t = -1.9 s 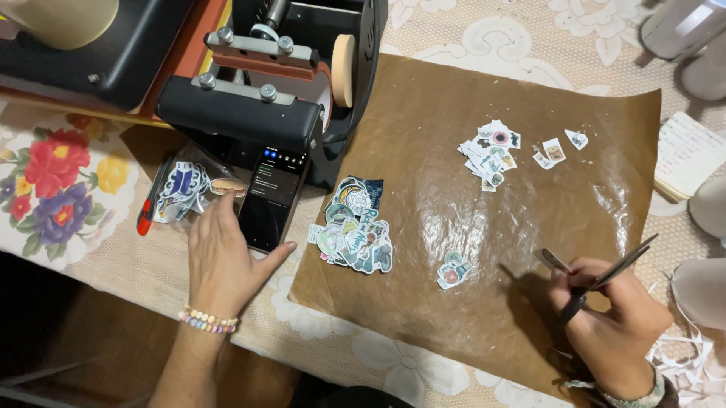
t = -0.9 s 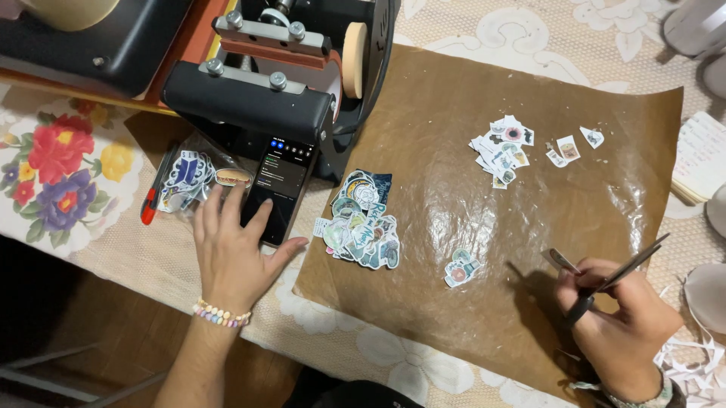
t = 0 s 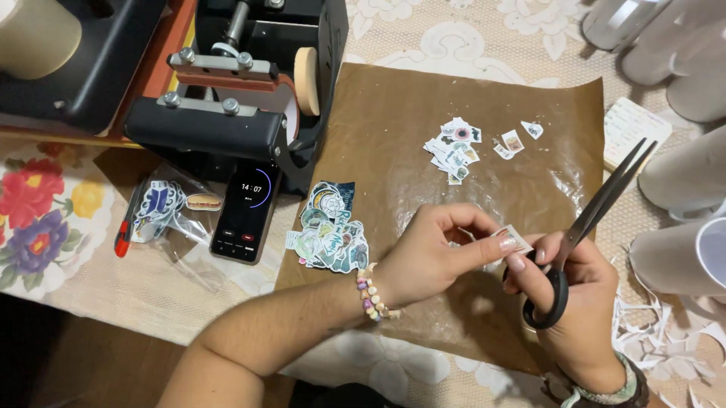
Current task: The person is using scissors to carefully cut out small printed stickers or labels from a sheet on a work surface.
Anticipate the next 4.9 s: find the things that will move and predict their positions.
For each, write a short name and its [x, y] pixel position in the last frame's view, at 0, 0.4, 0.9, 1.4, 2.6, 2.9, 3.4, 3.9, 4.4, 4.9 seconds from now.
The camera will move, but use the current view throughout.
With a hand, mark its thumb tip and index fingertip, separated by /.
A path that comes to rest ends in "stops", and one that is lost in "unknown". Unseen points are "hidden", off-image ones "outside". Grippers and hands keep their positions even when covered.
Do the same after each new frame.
black-handled scissors: [571, 240] [596, 233] [591, 233] [612, 227] [551, 258] [551, 257] [550, 257] [549, 256] [556, 256] [558, 254]
rainbow sticker: [509, 243] [533, 223] [543, 228] [547, 211] [557, 217] [557, 220] [554, 218] [552, 218] [555, 227] [556, 232]
left hand: [512, 243]/[507, 247] [523, 222]/[528, 217] [537, 231]/[531, 160] [543, 216]/[542, 207] [563, 213]/[562, 221] [562, 216]/[566, 216] [557, 215]/[561, 212] [557, 215]/[560, 206] [563, 226]/[570, 226] [563, 232]/[568, 229]
right hand: [512, 258]/[542, 267] [531, 241]/[563, 255] [527, 238]/[562, 252] [548, 228]/[581, 243] [500, 280]/[526, 290] [501, 277]/[526, 290] [504, 277]/[525, 291] [504, 275]/[523, 290] [510, 274]/[528, 289] [512, 270]/[529, 285]

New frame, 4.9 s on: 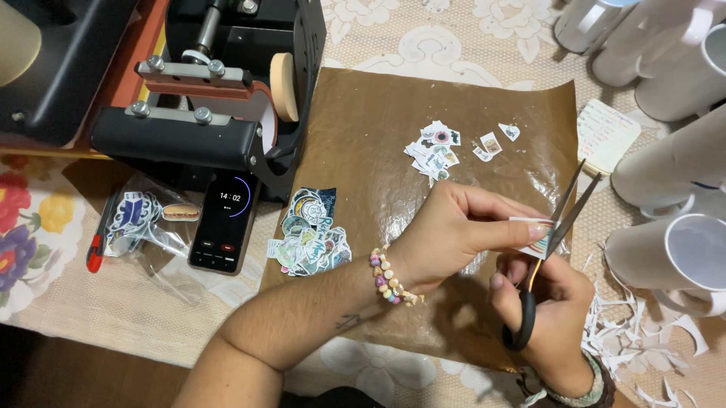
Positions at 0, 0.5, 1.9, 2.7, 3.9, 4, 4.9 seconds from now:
black-handled scissors: [538, 256] [540, 255] [589, 295] [616, 230] [532, 249] stops
rainbow sticker: [534, 236] [534, 237] [523, 262] [547, 223] [535, 216] stops
left hand: [541, 236]/[546, 233] [541, 239]/[544, 233] [531, 261]/[528, 258] [543, 235]/[541, 221] [541, 217]/[520, 252] [542, 217]/[515, 255] [539, 218]/[527, 248]
right hand: [494, 273]/[511, 287] [499, 272]/[515, 288] [545, 320]/[567, 331] [554, 239]/[583, 253] [484, 262]/[510, 275] stops

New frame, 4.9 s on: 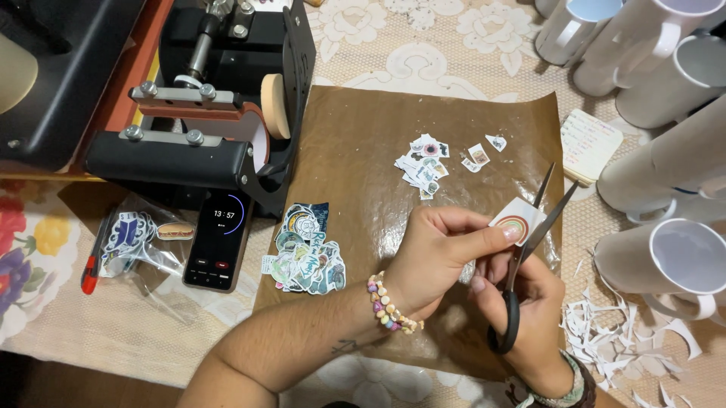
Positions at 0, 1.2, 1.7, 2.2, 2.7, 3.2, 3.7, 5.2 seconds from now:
black-handled scissors: [518, 256] [526, 269] [527, 262] [514, 262] [516, 263] [522, 264] [527, 270] [535, 273]
rainbow sticker: [515, 226] [518, 236] [520, 229] [510, 234] [514, 238] [515, 239] [516, 245] [524, 240]
left hand: [518, 230]/[508, 259] [519, 247]/[519, 242] [527, 241]/[521, 263] [516, 236]/[498, 270] [519, 240]/[504, 267] [522, 244]/[514, 264] [519, 249]/[517, 248] [521, 249]/[522, 238]
right hand: [475, 275]/[496, 288] [488, 297]/[512, 310] [487, 287]/[504, 298] [474, 278]/[494, 289] [480, 279]/[497, 290] [485, 284]/[503, 296] [492, 300]/[516, 310] [498, 305]/[522, 315]

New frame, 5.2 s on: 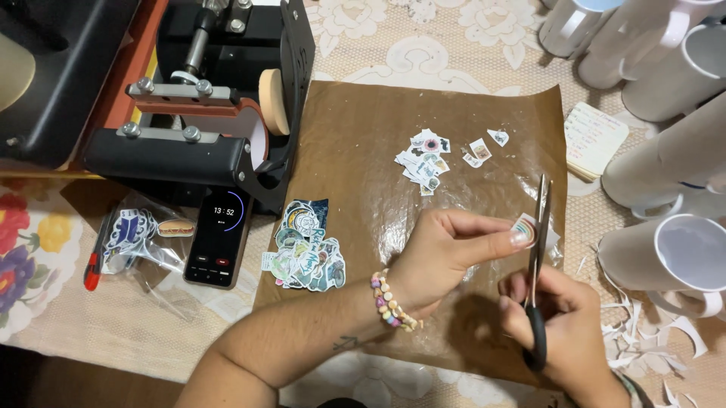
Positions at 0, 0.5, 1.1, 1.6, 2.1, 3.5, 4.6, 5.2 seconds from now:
black-handled scissors: [535, 266] [522, 258] [528, 263] [533, 272] [533, 276] [533, 269] [541, 292] [541, 298]
rainbow sticker: [524, 232] [514, 232] [517, 237] [518, 246] [517, 252] [520, 248] [519, 265] [518, 262]
left hand: [520, 241]/[522, 231] [513, 239]/[514, 231] [515, 242]/[514, 236] [519, 252]/[517, 242] [516, 256]/[515, 249] [523, 253]/[523, 246] [519, 274]/[518, 263] [520, 268]/[520, 260]
right hand: [498, 299]/[522, 309] [487, 284]/[507, 296] [494, 291]/[515, 301] [505, 304]/[524, 313] [505, 315]/[523, 323] [498, 296]/[518, 308] [520, 330]/[542, 339] [519, 339]/[543, 348]

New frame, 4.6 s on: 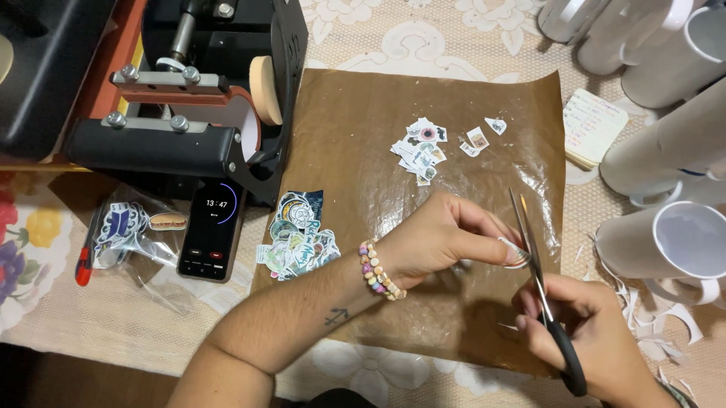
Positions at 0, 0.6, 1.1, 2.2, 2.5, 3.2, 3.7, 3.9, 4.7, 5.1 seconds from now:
black-handled scissors: [538, 281] [537, 287] [548, 284] [499, 241] [485, 245] [523, 279] [531, 221] [547, 204] [626, 136] [694, 165]
rainbow sticker: [515, 254] [514, 251] [513, 249] [407, 254] [405, 261] [400, 276] stops
rectangular sticker with brown picture: [478, 138] [478, 138] [478, 138] [478, 138] [478, 138] [478, 138] [478, 138] [480, 141] [554, 146] [578, 176]
curved white paper offcut: [463, 264] [463, 264] [463, 264] [463, 264] [448, 262] hidden hidden hidden hidden hidden
left hand: [515, 263]/[515, 252] [516, 257]/[516, 249] [518, 257]/[511, 252] [416, 251]/[420, 226] [408, 275]/[408, 248] [395, 224]/[376, 213] [490, 141]/[471, 129] [482, 153]/[474, 122] [524, 110]/[540, 127] [568, 166]/[568, 168]
right hand: [517, 319]/[538, 328] [515, 328]/[539, 337] [520, 324]/[538, 332] [473, 258]/[475, 249] [463, 269]/[468, 248] [560, 310]/[543, 299] [496, 243]/[510, 239] [508, 218]/[520, 220] [541, 165]/[575, 167] [593, 179]/[639, 185]

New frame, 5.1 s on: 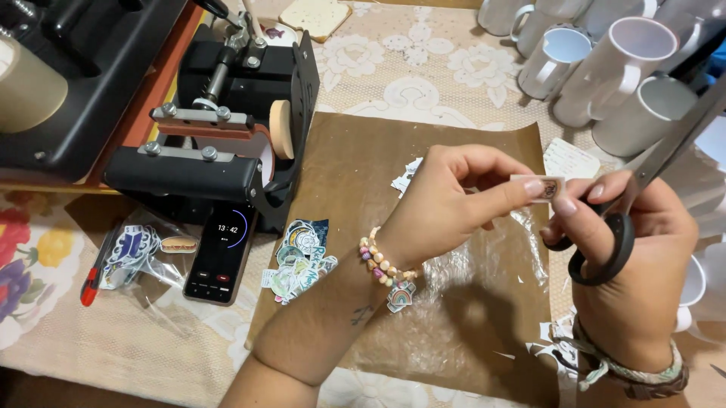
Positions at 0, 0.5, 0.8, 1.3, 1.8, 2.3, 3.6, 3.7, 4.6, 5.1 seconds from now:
black-handled scissors: [633, 188] [548, 195] [536, 200] [549, 199] [599, 182] [519, 203] stops
rectangular sticker with brown picture: [541, 188] [504, 214] [481, 213] [484, 204] [525, 183] [517, 165] [508, 170] [507, 170] [496, 183] [489, 185]
left hand: [538, 187]/[539, 190] [538, 185]/[529, 203] [511, 180]/[495, 195] [506, 173]/[497, 185] [526, 177]/[521, 182] [520, 157]/[517, 167] [511, 163]/[517, 160] [510, 162]/[516, 159] [507, 174]/[508, 171] [500, 174]/[500, 173]
right hand: [560, 199]/[595, 205] [489, 225]/[531, 227] [475, 228]/[516, 231] [489, 222]/[525, 226] [536, 188]/[566, 202] [469, 225]/[499, 242] [474, 234]/[500, 246] [475, 234]/[501, 247] [481, 244]/[509, 257] [485, 251]/[508, 260]

